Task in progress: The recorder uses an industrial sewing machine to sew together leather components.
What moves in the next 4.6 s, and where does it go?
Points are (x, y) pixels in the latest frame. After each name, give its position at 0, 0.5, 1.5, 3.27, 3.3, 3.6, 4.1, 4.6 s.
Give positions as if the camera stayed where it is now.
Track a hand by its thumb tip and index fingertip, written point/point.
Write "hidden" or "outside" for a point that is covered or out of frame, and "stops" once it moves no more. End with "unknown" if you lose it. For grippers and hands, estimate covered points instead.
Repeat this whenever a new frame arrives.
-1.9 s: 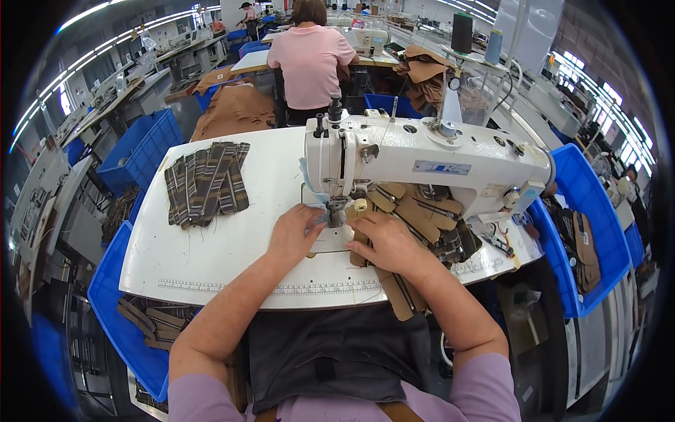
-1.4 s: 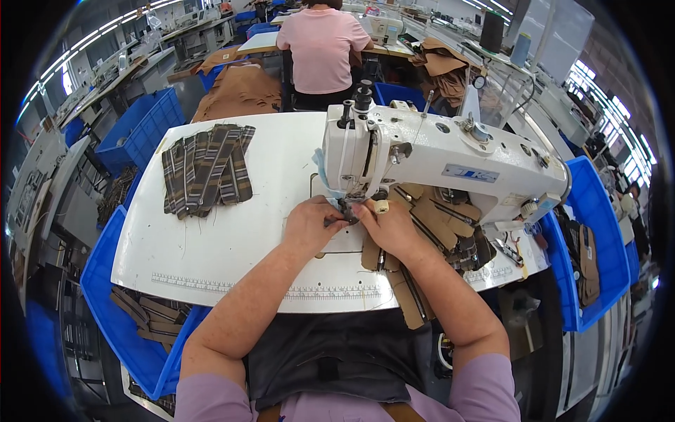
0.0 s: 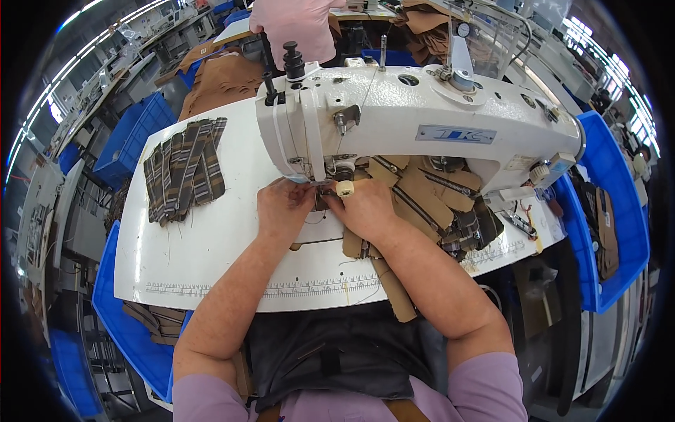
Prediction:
striped zipper panel with tan backing: (355, 230) (355, 230) (355, 230) (367, 213) (368, 214) (369, 207) (298, 294) (317, 282)
striped zipper panel with tan backing: (388, 272) (388, 272) (388, 272) (388, 272) (388, 272) (388, 272) (376, 245) (389, 249)
left hand: (310, 191)/(306, 187) (308, 191)/(301, 187) (315, 197)/(315, 191) (357, 247)/(356, 229) (367, 254)/(369, 232) (342, 241)/(352, 227) (276, 232)/(266, 206) (324, 241)/(321, 220)
right hand: (327, 199)/(330, 189) (331, 194)/(344, 198) (337, 193)/(336, 189) (382, 271)/(393, 244) (380, 271)/(391, 242) (380, 259)/(395, 226) (382, 241)/(382, 218) (358, 217)/(361, 207)

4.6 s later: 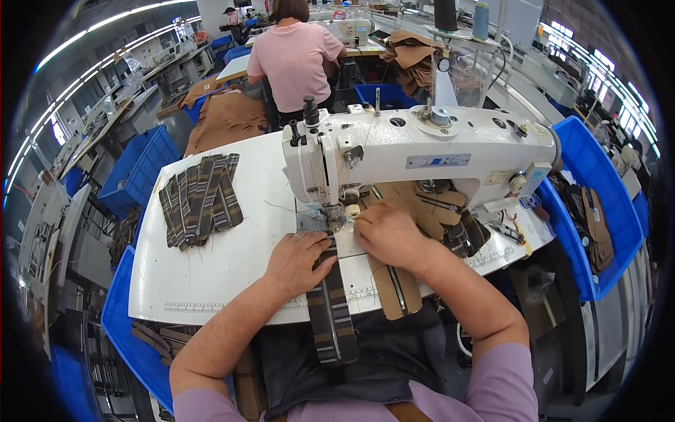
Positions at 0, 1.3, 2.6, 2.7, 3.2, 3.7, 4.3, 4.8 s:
striped zipper panel with tan backing: (328, 298) (326, 274) (301, 192) (299, 191) (289, 185) (253, 264) (304, 299) (319, 292)
left hand: (332, 262)/(328, 243) (326, 250)/(324, 230) (327, 248)/(325, 226) (328, 246)/(325, 224) (324, 237)/(312, 213) (271, 321)/(263, 293) (291, 290)/(294, 268) (329, 278)/(321, 233)
right hand: (361, 239)/(363, 230) (337, 260)/(335, 233) (340, 254)/(334, 229) (339, 253)/(334, 229) (341, 247)/(337, 230) (339, 245)/(336, 231) (337, 249)/(336, 237) (336, 256)/(333, 236)

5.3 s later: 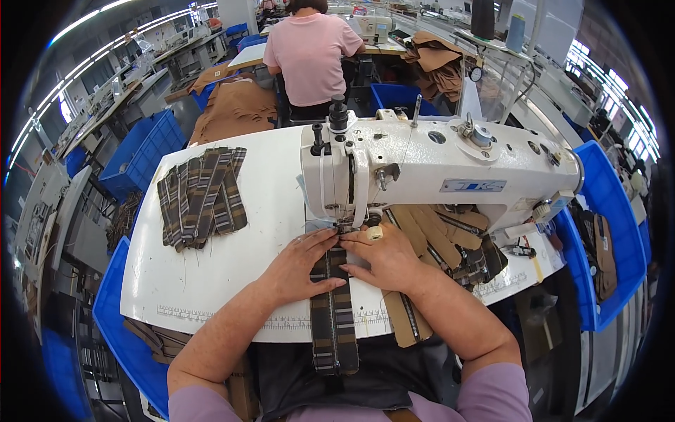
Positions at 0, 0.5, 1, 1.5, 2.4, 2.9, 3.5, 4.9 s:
striped zipper panel with tan backing: (331, 306) (334, 292) (332, 265) (323, 231) (292, 193) (304, 190) (192, 202) (192, 202)
striped zipper panel with tan backing: (404, 300) (404, 300) (404, 300) (404, 300) (404, 300) (404, 300) (405, 285) (331, 306)
left hand: (340, 286)/(334, 238) (341, 284)/(334, 236) (338, 285)/(333, 238) (336, 274)/(336, 244) (335, 252)/(326, 227) (313, 245)/(317, 233) (275, 270)/(276, 252) (339, 269)/(335, 237)
right hand: (347, 268)/(347, 245) (346, 272)/(347, 246) (346, 271)/(346, 244) (350, 270)/(347, 244) (352, 264)/(350, 243) (365, 247)/(381, 236) (389, 258)/(393, 253) (352, 267)/(350, 245)

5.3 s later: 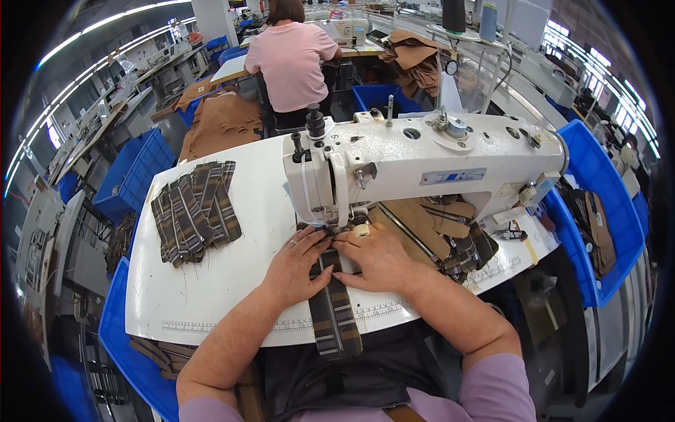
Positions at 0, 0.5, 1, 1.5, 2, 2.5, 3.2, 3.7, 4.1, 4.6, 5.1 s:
striped zipper panel with tan backing: (331, 293) (326, 266) (317, 240) (301, 211) (287, 194) (265, 305) (330, 308) (329, 306) (328, 304) (323, 274) (315, 241)
left hand: (329, 269)/(325, 240) (327, 270)/(325, 242) (327, 269)/(326, 241) (328, 262)/(324, 236) (325, 253)/(314, 224) (245, 330)/(249, 307) (330, 309)/(327, 248) (332, 300)/(330, 248) (330, 296)/(329, 246) (330, 292)/(329, 251) (331, 286)/(331, 250)
right hand: (340, 274)/(339, 245) (340, 274)/(340, 245) (341, 275)/(340, 245) (342, 274)/(341, 245) (343, 267)/(340, 245) (346, 259)/(343, 243) (340, 272)/(337, 249) stops

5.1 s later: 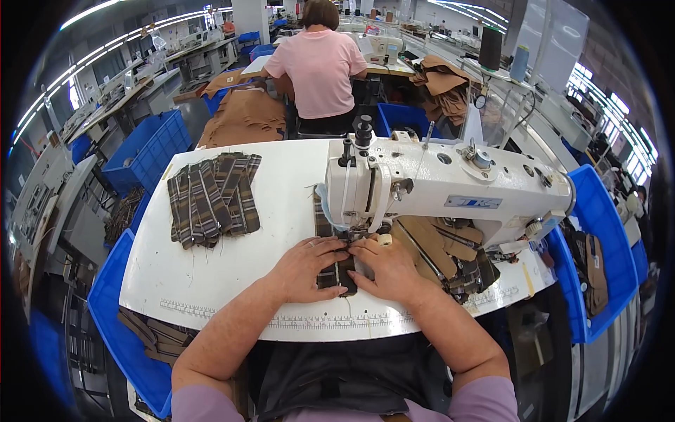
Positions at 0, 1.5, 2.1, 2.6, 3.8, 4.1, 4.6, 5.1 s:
striped zipper panel with tan backing: (332, 245) (258, 189) (241, 197) stops
striped zipper panel with tan backing: (416, 249) (416, 249) (407, 252) (366, 339) (340, 304) (341, 304) (344, 278) (337, 265)
left hand: (340, 291)/(345, 256) (264, 214)/(268, 202) (325, 298)/(335, 285) (358, 312)/(359, 257) (346, 285)/(344, 246) (344, 284)/(343, 245) (344, 286)/(342, 246) (349, 281)/(343, 243)
right hand: (353, 275)/(355, 252) (377, 250)/(385, 245) (390, 253)/(387, 250) (383, 328)/(381, 329) (352, 271)/(355, 252) stops

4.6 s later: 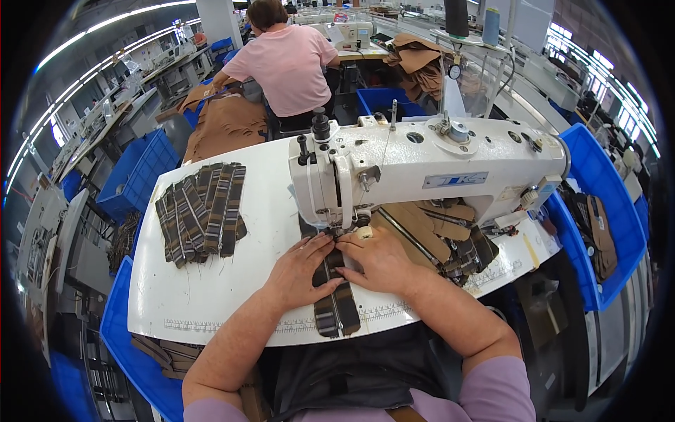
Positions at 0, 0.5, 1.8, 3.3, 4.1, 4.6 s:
striped zipper panel with tan backing: (330, 276) (324, 263) (272, 294) stops
thin sewing thread: hidden hidden (312, 192) (326, 226) (323, 254) (332, 223)
left hand: (336, 282)/(329, 242) (341, 277)/(330, 239) (325, 202)/(318, 185) (340, 306)/(336, 295) (315, 251)/(319, 248) (327, 225)/(320, 230)
right hand: (342, 271)/(342, 247) (344, 268)/(343, 246) (347, 258)/(343, 247) (333, 221)/(319, 224) (330, 269)/(321, 269) (336, 224)/(336, 228)

